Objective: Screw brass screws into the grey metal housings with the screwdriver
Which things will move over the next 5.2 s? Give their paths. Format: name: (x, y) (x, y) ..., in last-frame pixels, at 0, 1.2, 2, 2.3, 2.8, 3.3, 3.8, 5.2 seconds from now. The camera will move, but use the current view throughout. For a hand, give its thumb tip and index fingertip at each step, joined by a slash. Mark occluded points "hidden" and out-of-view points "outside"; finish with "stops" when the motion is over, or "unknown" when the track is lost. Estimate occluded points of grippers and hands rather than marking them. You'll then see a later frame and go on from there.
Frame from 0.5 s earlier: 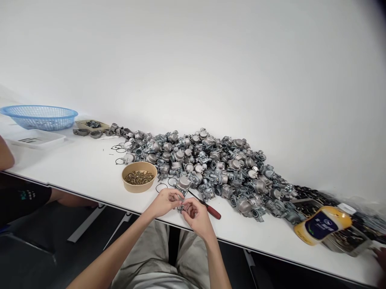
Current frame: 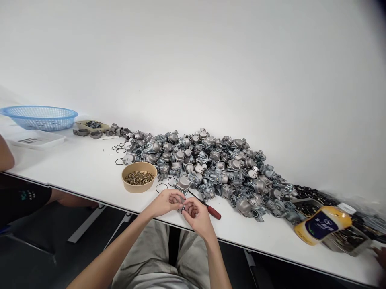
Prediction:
right hand: (184, 212)/(183, 205) (184, 212)/(183, 205) (180, 213)/(182, 203) (180, 213)/(181, 201) (185, 211)/(181, 201) (180, 210)/(181, 199) (181, 214)/(181, 197) (185, 208)/(185, 197)

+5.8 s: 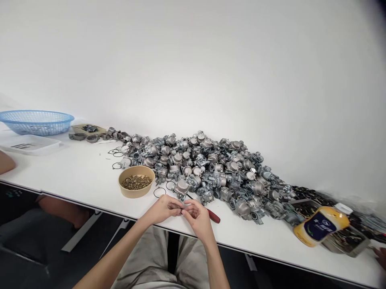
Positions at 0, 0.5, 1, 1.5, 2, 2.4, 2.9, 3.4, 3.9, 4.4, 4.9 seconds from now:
left hand: (181, 212)/(185, 209) (182, 212)/(184, 208) (181, 213)/(184, 207) (181, 212)/(184, 209) (181, 213)/(183, 207) (181, 212)/(183, 211) (180, 209)/(183, 207) (179, 213)/(187, 212) (176, 211)/(184, 211) (183, 216)/(188, 213) (182, 215)/(185, 217)

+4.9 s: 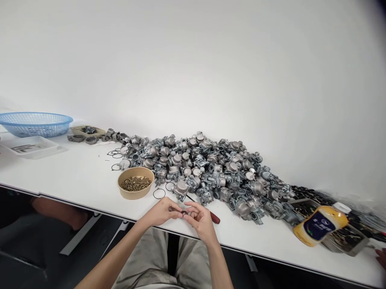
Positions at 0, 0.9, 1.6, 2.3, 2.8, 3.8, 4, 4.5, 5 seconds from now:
left hand: (182, 216)/(184, 218) (186, 219)/(186, 222) (182, 216)/(184, 217) (180, 207)/(182, 209) (180, 206)/(181, 210) (184, 210)/(180, 216) (185, 214)/(181, 216) (184, 211)/(179, 212) (180, 217)/(177, 213)
right hand: (183, 216)/(184, 204) (186, 217)/(187, 218) (186, 216)/(188, 216) (185, 215)/(186, 215) (182, 211)/(184, 207) (183, 211)/(184, 210) (183, 212)/(183, 209) (184, 209)/(181, 201) (187, 206)/(184, 199)

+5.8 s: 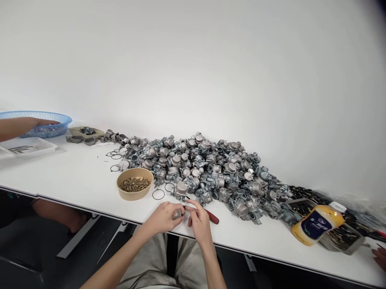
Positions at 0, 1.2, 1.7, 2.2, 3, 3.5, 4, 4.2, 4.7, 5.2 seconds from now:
left hand: (183, 217)/(182, 217) (184, 217)/(185, 212) (183, 215)/(184, 211) (181, 212)/(179, 216) (175, 215)/(179, 216) (175, 215)/(180, 217) (175, 216)/(181, 217) (177, 215)/(181, 215) (182, 213)/(186, 211) (185, 216)/(185, 216)
right hand: (191, 211)/(186, 202) (191, 205)/(209, 194) (191, 207)/(199, 194) (186, 209)/(185, 206) (183, 213)/(180, 207) (183, 213)/(181, 207) (184, 214)/(181, 207) (183, 213)/(181, 207) (188, 209)/(187, 203) (190, 209)/(193, 202)

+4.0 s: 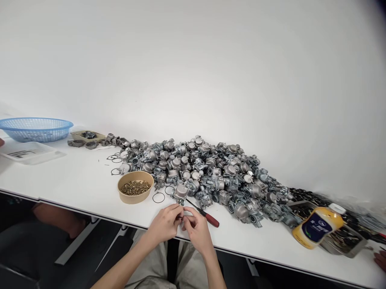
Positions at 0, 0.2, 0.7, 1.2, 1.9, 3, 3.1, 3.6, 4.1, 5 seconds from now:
black rubber sealing ring: (182, 216) (182, 215) (186, 211) (187, 211) (187, 214) (186, 216) (186, 215) (187, 219) stops
left hand: (176, 219)/(181, 220) (177, 218)/(181, 218) (182, 216)/(186, 214) (185, 219)/(185, 220) (187, 219)/(187, 211) (185, 219)/(187, 221) (185, 218)/(187, 220) (185, 219)/(189, 221) (184, 222)/(187, 226) (185, 225)/(187, 229)
right hand: (184, 217)/(181, 210) (184, 216)/(181, 210) (188, 212)/(188, 206) (190, 212)/(193, 204) (188, 214)/(191, 207) (189, 218)/(190, 207) (189, 218)/(190, 207) (192, 211)/(191, 211) (192, 219)/(190, 211) (191, 217)/(188, 213)

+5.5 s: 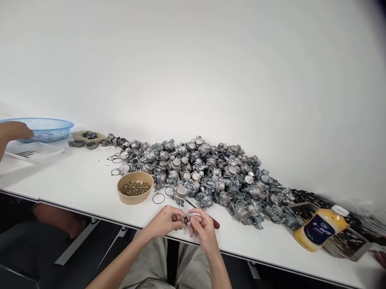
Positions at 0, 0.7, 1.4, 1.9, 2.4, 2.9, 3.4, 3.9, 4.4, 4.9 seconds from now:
left hand: (185, 225)/(188, 222) (185, 220)/(187, 214) (186, 220)/(186, 214) (186, 220)/(183, 216) (187, 222)/(182, 220) (187, 223)/(182, 222) (187, 222)/(183, 222) (185, 218)/(184, 221) (184, 211)/(183, 217) (185, 217)/(184, 216)
right hand: (192, 217)/(189, 213) (190, 217)/(187, 212) (190, 218)/(188, 213) (191, 218)/(188, 213) (191, 217)/(188, 212) (187, 219)/(189, 213) (187, 219)/(191, 214) (188, 217)/(197, 219) (190, 215)/(195, 216) (186, 217)/(187, 213)

